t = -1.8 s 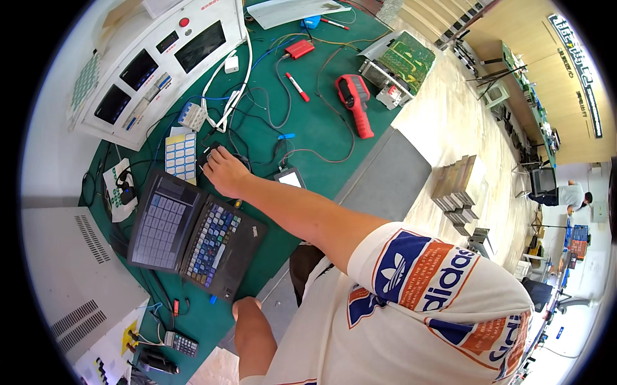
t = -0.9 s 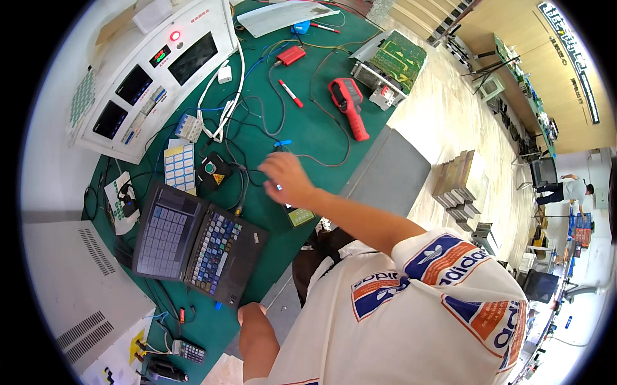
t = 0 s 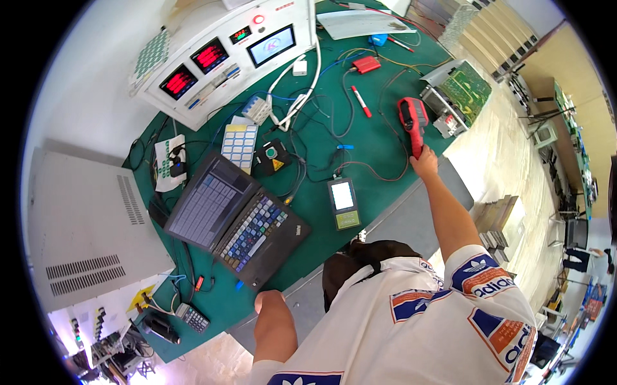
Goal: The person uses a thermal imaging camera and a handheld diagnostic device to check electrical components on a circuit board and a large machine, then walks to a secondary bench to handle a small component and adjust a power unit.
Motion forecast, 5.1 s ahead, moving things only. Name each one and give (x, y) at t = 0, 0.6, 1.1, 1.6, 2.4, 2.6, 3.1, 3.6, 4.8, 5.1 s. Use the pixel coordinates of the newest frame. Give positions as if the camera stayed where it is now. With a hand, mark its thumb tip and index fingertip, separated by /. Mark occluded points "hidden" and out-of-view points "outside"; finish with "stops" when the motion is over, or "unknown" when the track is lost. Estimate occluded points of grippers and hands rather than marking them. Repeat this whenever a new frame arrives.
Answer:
red thermal imaging camera: (414, 122) (415, 123) (415, 127) (417, 128) (447, 155) (467, 152) (502, 150) (509, 160) (502, 157) (503, 163)
left hand: (281, 307)/(279, 310) (283, 306)/(281, 307) (283, 307)/(281, 308) (281, 306)/(279, 309) (275, 310)/(274, 313) (274, 310)/(273, 313) (269, 305)/(266, 309) (267, 303)/(259, 309) (269, 303)/(264, 307) (276, 301)/(275, 308)
right hand: (412, 157)/(423, 146) (414, 157)/(426, 147) (412, 161)/(425, 155) (416, 156)/(426, 156) (422, 176)/(427, 172) (434, 169)/(438, 168) (464, 161)/(468, 161) (489, 156)/(482, 158) (470, 155)/(476, 157) (472, 164)/(478, 159)

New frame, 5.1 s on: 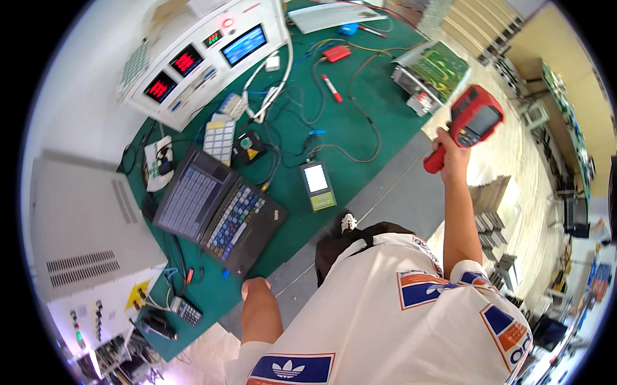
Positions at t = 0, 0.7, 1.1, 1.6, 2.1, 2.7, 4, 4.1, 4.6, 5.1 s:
red thermal imaging camera: (469, 123) (415, 139) (319, 207) (236, 251) (268, 249) (354, 269) (420, 365) (420, 373) (416, 382) (487, 307)
left hand: (266, 291)/(266, 298) (244, 286)/(250, 279) (262, 295)/(272, 289) (253, 323)/(257, 324) (248, 307)/(252, 312) (258, 307)/(260, 309) (290, 274)/(287, 274) (301, 274)/(298, 273) (351, 261)/(348, 263) (391, 246)/(383, 247)
right hand: (438, 131)/(446, 126) (393, 160)/(398, 148) (318, 234)/(312, 211) (244, 280)/(238, 262) (259, 274)/(263, 267) (333, 288)/(337, 279) (414, 367)/(404, 362) (416, 375)/(407, 369) (416, 381)/(408, 378) (484, 309)/(477, 308)

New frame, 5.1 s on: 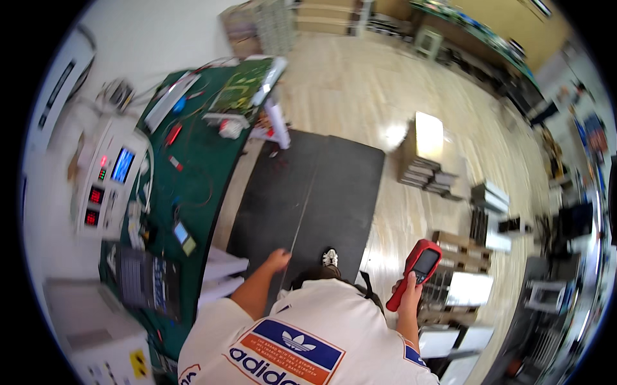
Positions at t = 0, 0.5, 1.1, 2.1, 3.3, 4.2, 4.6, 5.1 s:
red thermal imaging camera: (419, 268) (406, 180) (386, 133) (348, 150) (441, 110) (500, 105) (487, 137) (546, 181)
left hand: (291, 254)/(288, 259) (285, 273)/(289, 279) (321, 274)/(325, 277) (312, 291)/(315, 291) (348, 67)/(348, 71) (447, 67)/(446, 66) (494, 92)/(492, 92) (534, 143)/(531, 143)
right hand: (413, 272)/(407, 275) (404, 187)/(403, 194) (389, 145)/(390, 146) (354, 165)/(355, 164) (437, 108)/(438, 118) (497, 99)/(497, 109) (488, 130)/(479, 127) (547, 174)/(541, 177)

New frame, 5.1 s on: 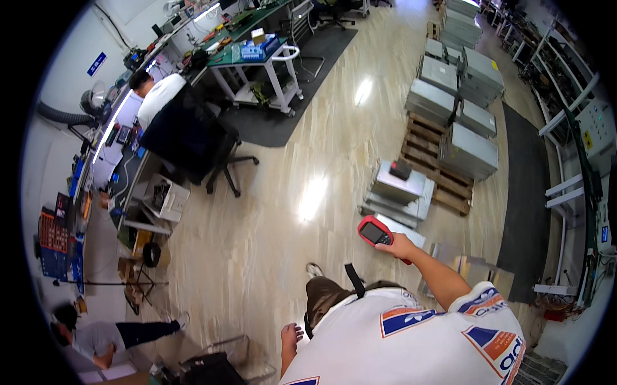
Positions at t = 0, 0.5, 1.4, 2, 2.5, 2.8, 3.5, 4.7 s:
red thermal imaging camera: (378, 235) (376, 181) (392, 64) (409, 39) (412, 19) (415, 19) outside outside
left hand: (294, 323)/(296, 323) (236, 216)/(238, 219) (312, 86)/(310, 89) (346, 34)/(345, 38) (354, 16)/(353, 18) (360, 5)/(360, 8) (375, 1)/(375, 3) outside
right hand: (377, 248)/(386, 245) (367, 186)/(371, 195) (387, 62)/(392, 71) (405, 38)/(409, 43) (409, 18)/(411, 21) (403, 18)/(405, 22) outside outside

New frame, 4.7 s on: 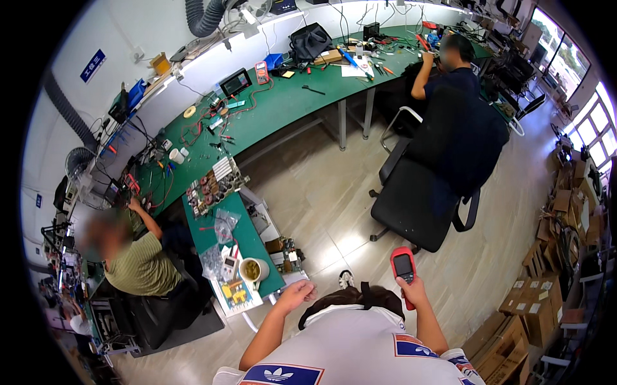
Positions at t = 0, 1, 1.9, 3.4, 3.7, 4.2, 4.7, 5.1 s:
red thermal imaging camera: (404, 269) (357, 115) (331, 89) (335, 96) (334, 95) (332, 93) (340, 49) (341, 20)
white charger with black cable: hidden hidden outside hidden (235, 1) outside outside (314, 23)
left hand: (310, 285)/(314, 287) (284, 142)/(288, 146) (291, 8)/(291, 9) (236, 18)/(233, 22) (234, 2)/(227, 7) outside (296, 6)/(285, 4) (321, 41)/(310, 31)
right hand: (398, 280)/(402, 283) (355, 119)/(362, 122) (339, 93)/(342, 88) (342, 99)/(344, 94) (341, 98)/(343, 93) (340, 97)/(342, 93) (341, 57)/(337, 56) (342, 29)/(329, 30)

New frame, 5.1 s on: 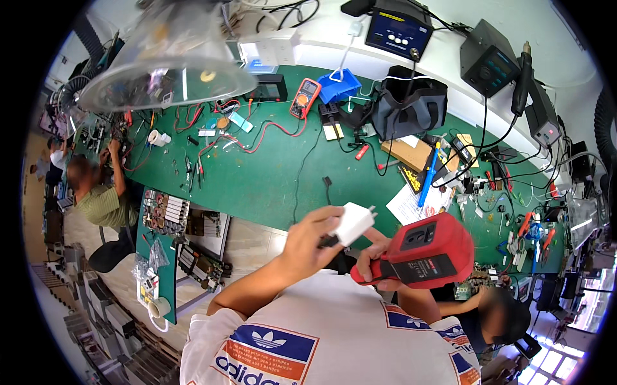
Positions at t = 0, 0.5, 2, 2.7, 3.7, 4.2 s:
red thermal imaging camera: (424, 255) (408, 318) (458, 313) (147, 319) (142, 375) (122, 371)
white charger with black cable: (352, 224) (346, 285) (444, 227) (162, 335) outside (124, 384)
left hand: (343, 241)/(337, 218) (297, 266)/(293, 258) (243, 355)/(242, 358) (220, 376)/(216, 374) outside outside
right hand: (383, 290)/(370, 257) (356, 334)/(372, 289) (399, 309)/(397, 299) (163, 340)/(158, 332) (142, 377)/(145, 379) (123, 373)/(124, 372)

